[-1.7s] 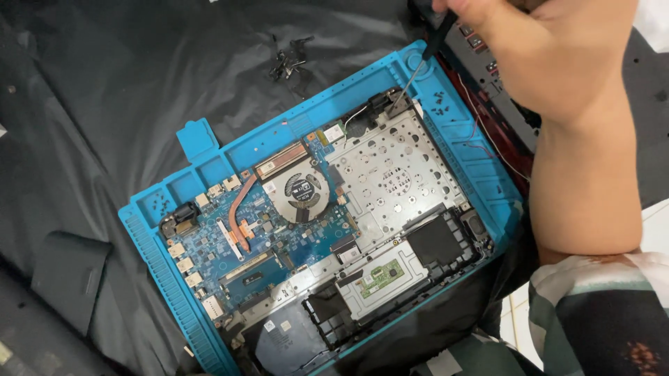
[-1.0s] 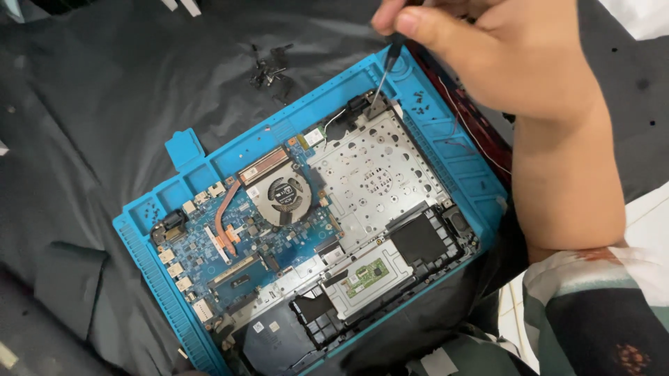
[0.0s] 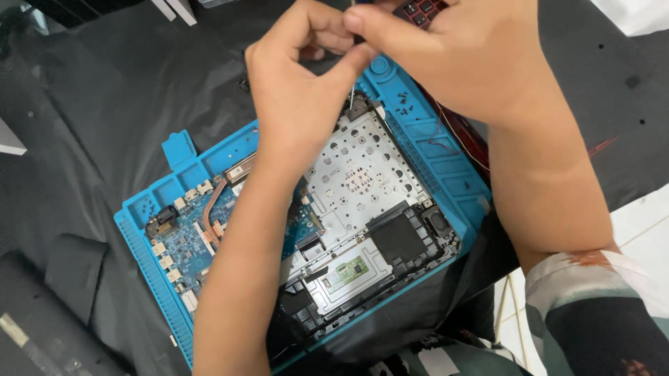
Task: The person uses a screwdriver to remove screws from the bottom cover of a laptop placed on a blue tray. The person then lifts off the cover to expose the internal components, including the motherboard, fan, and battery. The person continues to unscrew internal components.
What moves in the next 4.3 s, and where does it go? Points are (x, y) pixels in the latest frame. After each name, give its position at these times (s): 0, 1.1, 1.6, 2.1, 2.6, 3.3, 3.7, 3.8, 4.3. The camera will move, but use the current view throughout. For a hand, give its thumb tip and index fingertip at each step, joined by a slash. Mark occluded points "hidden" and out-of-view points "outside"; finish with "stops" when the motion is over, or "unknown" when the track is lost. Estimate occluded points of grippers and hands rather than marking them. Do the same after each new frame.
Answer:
precision screwdriver with dark blue handle: (359, 38) (366, 45) (381, 25) (375, 62) (365, 41) (376, 29) (382, 27) (382, 29) (385, 42)
left hand: (365, 43)/(350, 29) (375, 55)/(355, 35) (377, 64)/(366, 35) (369, 62)/(377, 36) (369, 77)/(360, 48) (351, 112)/(351, 103) (352, 114)/(348, 106) stops
right hand: (375, 27)/(376, 17) (387, 32)/(394, 17) (370, 41)/(374, 26) (411, 19)/(373, 10) (400, 27)/(386, 9) (389, 7)/(409, 7) (399, 0)/outside (394, 3)/outside (403, 32)/(399, 9)

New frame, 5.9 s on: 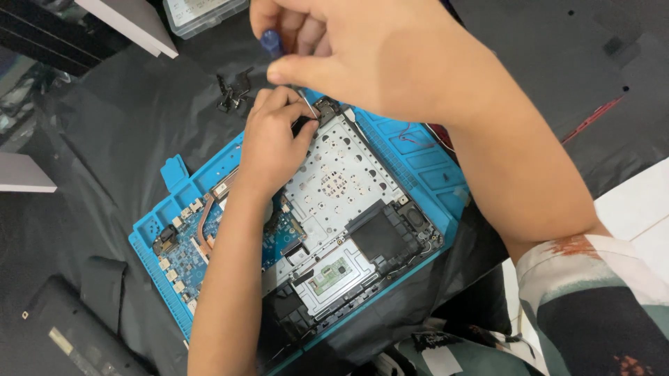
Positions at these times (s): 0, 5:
precision screwdriver with dark blue handle: (282, 59) (198, 99)
left hand: (314, 126)/(314, 118) outside
right hand: (280, 67)/(272, 31) (216, 74)/(186, 70)

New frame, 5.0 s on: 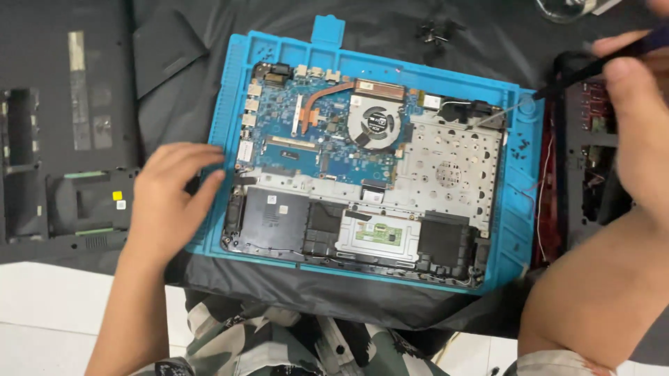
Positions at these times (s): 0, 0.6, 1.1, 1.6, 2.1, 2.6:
precision screwdriver with dark blue handle: (580, 74) (520, 65) (503, 52) (369, 28) outside outside
left hand: (220, 173)/(219, 157) (211, 111)/(207, 96) (226, 80)/(226, 65) (237, 83)/(238, 70) stops
right hand: (631, 90)/(623, 62) (565, 76)/(569, 33) (524, 44)/(516, 52) unknown

